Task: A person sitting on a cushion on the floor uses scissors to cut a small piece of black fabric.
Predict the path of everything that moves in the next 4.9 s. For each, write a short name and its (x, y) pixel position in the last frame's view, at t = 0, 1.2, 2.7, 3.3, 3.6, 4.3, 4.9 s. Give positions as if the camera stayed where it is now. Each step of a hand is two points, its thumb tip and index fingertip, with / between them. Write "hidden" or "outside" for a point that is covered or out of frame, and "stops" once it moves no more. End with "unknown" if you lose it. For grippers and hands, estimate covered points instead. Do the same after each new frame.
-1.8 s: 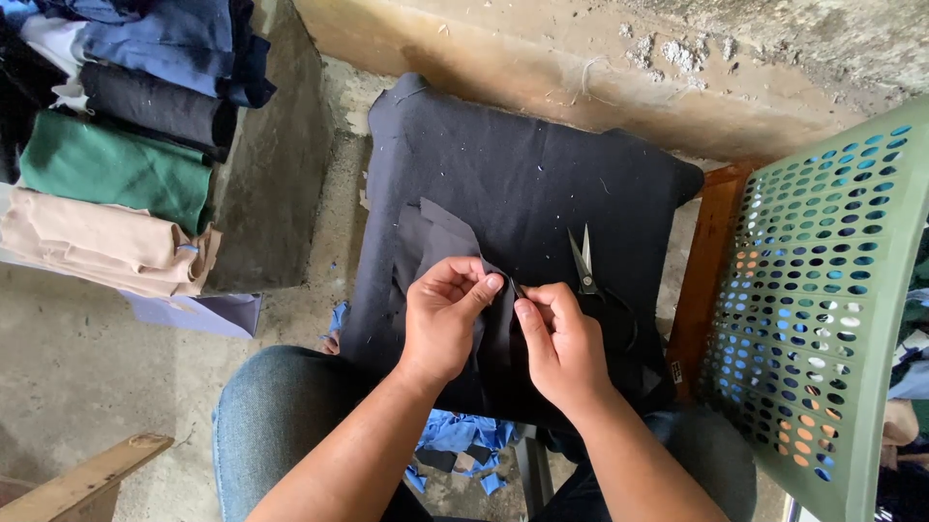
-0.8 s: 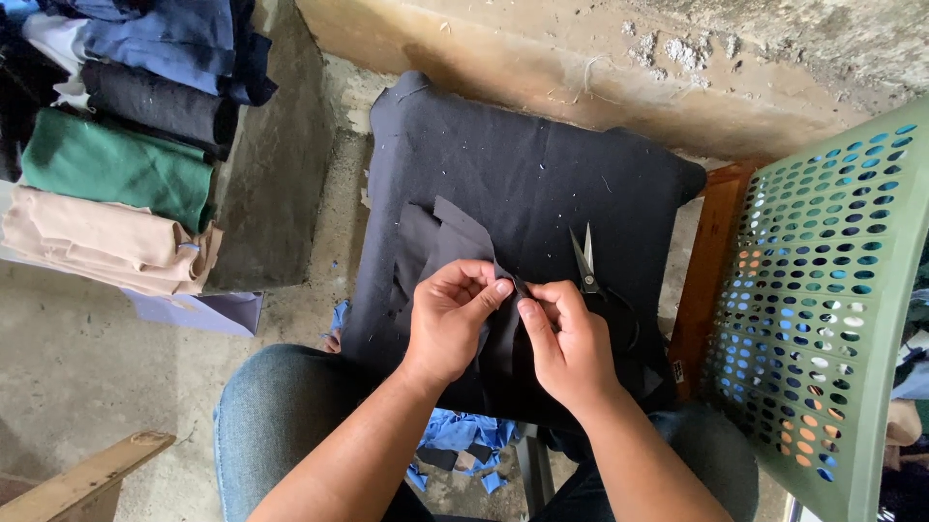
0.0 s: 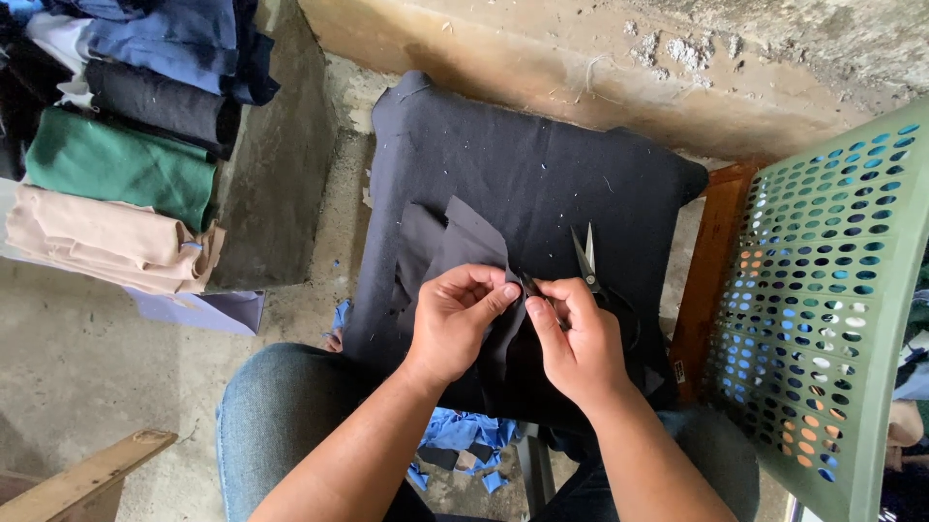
black fabric piece: (493, 316) (495, 319) (477, 261) stops
small metal thread snips: (540, 294) (546, 300) (563, 289) (559, 287) (556, 282) (555, 305) (554, 305)
left hand: (522, 287)/(515, 282) (523, 288)/(515, 285) (529, 305)/(518, 295) (523, 291)/(524, 290) stops
right hand: (532, 297)/(540, 292) (531, 303)/(538, 293) (534, 297)/(533, 296) (529, 298)/(530, 303) (548, 286)/(542, 266) (536, 304)/(539, 290) (536, 301)/(539, 293)

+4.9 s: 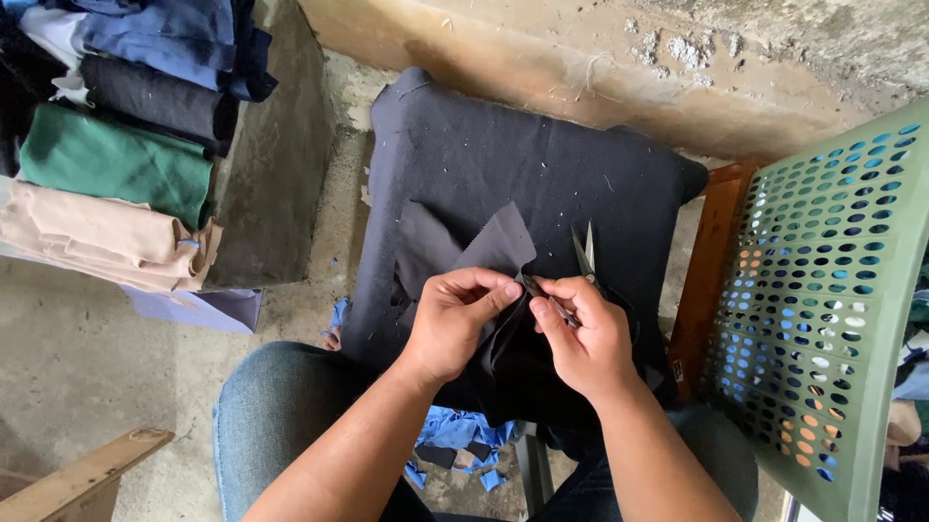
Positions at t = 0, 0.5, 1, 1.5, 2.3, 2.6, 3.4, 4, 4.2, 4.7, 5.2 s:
black fabric piece: (479, 258) (480, 258) (479, 257) (480, 256) (481, 256) (481, 257) (497, 303) (501, 318) (500, 316) (499, 316) (490, 311)
small metal thread snips: (553, 303) (552, 302) (552, 300) (553, 301) (553, 303) (554, 304) (566, 287) (574, 290) (580, 288) (553, 289) (580, 293)
left hand: (525, 285)/(522, 285) (524, 287)/(521, 287) (520, 285)/(519, 286) (518, 286)/(520, 288) (518, 288)/(520, 290) (519, 288)/(521, 293) (536, 311)/(526, 293) (509, 275)/(522, 281) (497, 277)/(499, 297) (505, 275)/(498, 300) (501, 276)/(490, 277)
right hand: (535, 299)/(537, 291) (535, 299)/(536, 293) (536, 299)/(537, 291) (537, 301)/(539, 289) (538, 301)/(538, 291) (538, 300)/(539, 292) (541, 294)/(543, 290) (538, 296)/(543, 279) (544, 290)/(546, 278) (560, 293)/(548, 283) (534, 313)/(549, 301)

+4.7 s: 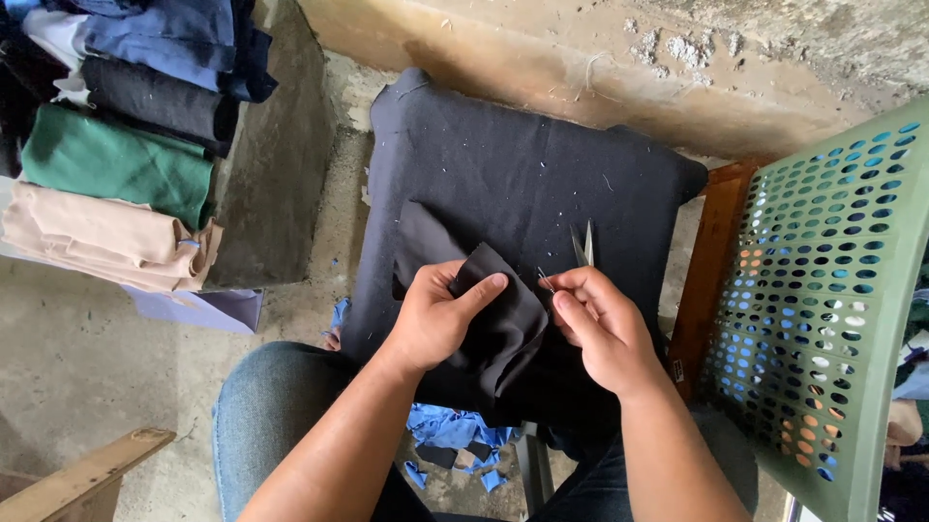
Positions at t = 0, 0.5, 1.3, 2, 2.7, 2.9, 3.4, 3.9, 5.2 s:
black fabric piece: (499, 316) (490, 311) (505, 323) (498, 318) (498, 335) (499, 337) (499, 337) (498, 336) (500, 344)
small metal thread snips: (553, 289) (580, 293) (575, 288) (583, 281) (575, 312) (575, 315) (581, 318) (576, 318) (566, 317)
left hand: (505, 275)/(498, 300) (501, 276)/(490, 277) (510, 297)/(501, 297) (513, 287)/(504, 289) (524, 307)/(525, 293) (523, 308)/(525, 296) (519, 309)/(524, 298) (519, 308)/(524, 299) (532, 313)/(504, 330)
right hand: (561, 293)/(548, 283) (534, 313)/(549, 301) (557, 298)/(554, 305) (582, 286)/(563, 264) (550, 311)/(550, 300) (546, 314)/(545, 306) (544, 315)/(543, 312) (540, 312)/(540, 309) (536, 313)/(536, 306)

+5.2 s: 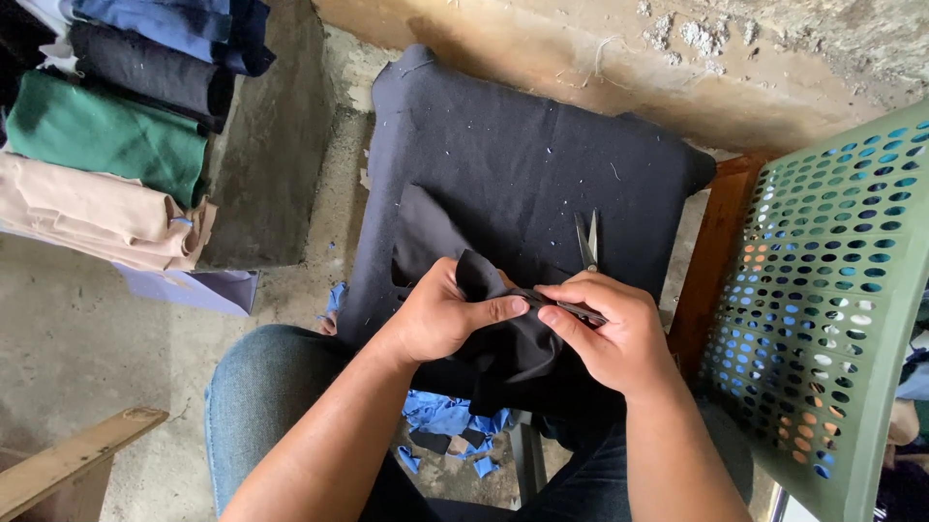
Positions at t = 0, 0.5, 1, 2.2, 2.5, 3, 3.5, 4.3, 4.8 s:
left hand: (535, 302)/(505, 319) (532, 304)/(520, 314) (534, 313)/(521, 318) (534, 311)/(529, 310) (527, 298)/(528, 295) (530, 293)/(528, 297) (530, 293)/(529, 292) (537, 295)/(534, 298) (528, 296)/(530, 300)
right hand: (538, 303)/(539, 295) (535, 305)/(535, 297) (536, 306)/(538, 301) (543, 301)/(543, 298) (557, 290)/(555, 292) (544, 301)/(543, 294) (543, 297)/(543, 292) (534, 294)/(536, 280) (534, 294)/(532, 288)

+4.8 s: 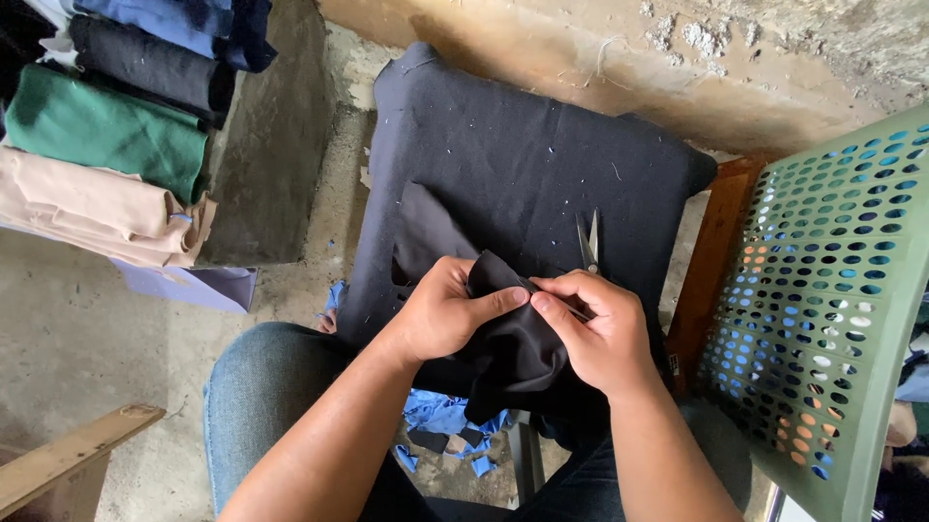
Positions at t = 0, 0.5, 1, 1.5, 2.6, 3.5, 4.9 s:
left hand: (529, 295)/(531, 299) (522, 288)/(522, 291) (520, 287)/(520, 292) (525, 288)/(520, 297) (521, 288)/(520, 295) (525, 287)/(516, 307) (504, 273)/(512, 293)

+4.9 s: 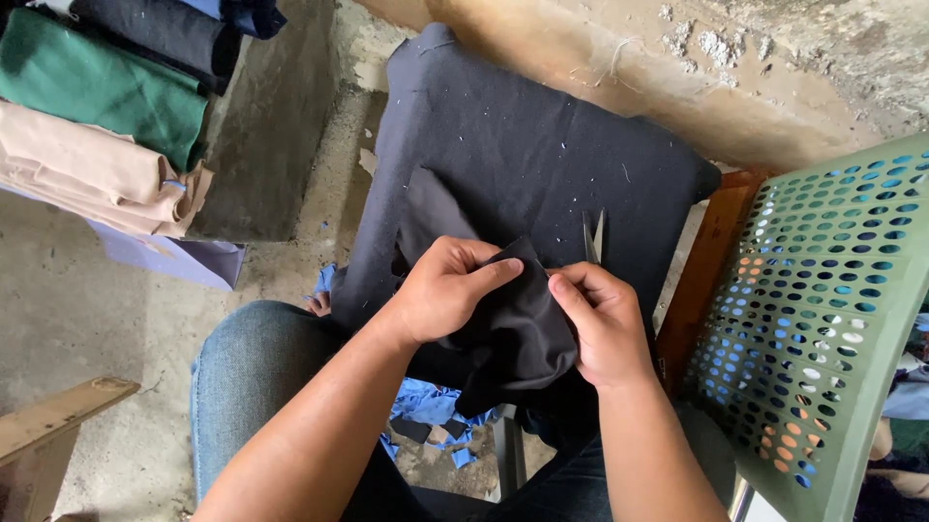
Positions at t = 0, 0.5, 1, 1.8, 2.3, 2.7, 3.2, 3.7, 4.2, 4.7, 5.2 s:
right hand: (550, 276)/(544, 287) (548, 276)/(542, 289) (553, 274)/(547, 289) (554, 263)/(547, 273) (555, 277)/(547, 267) (549, 276)/(540, 266) stops

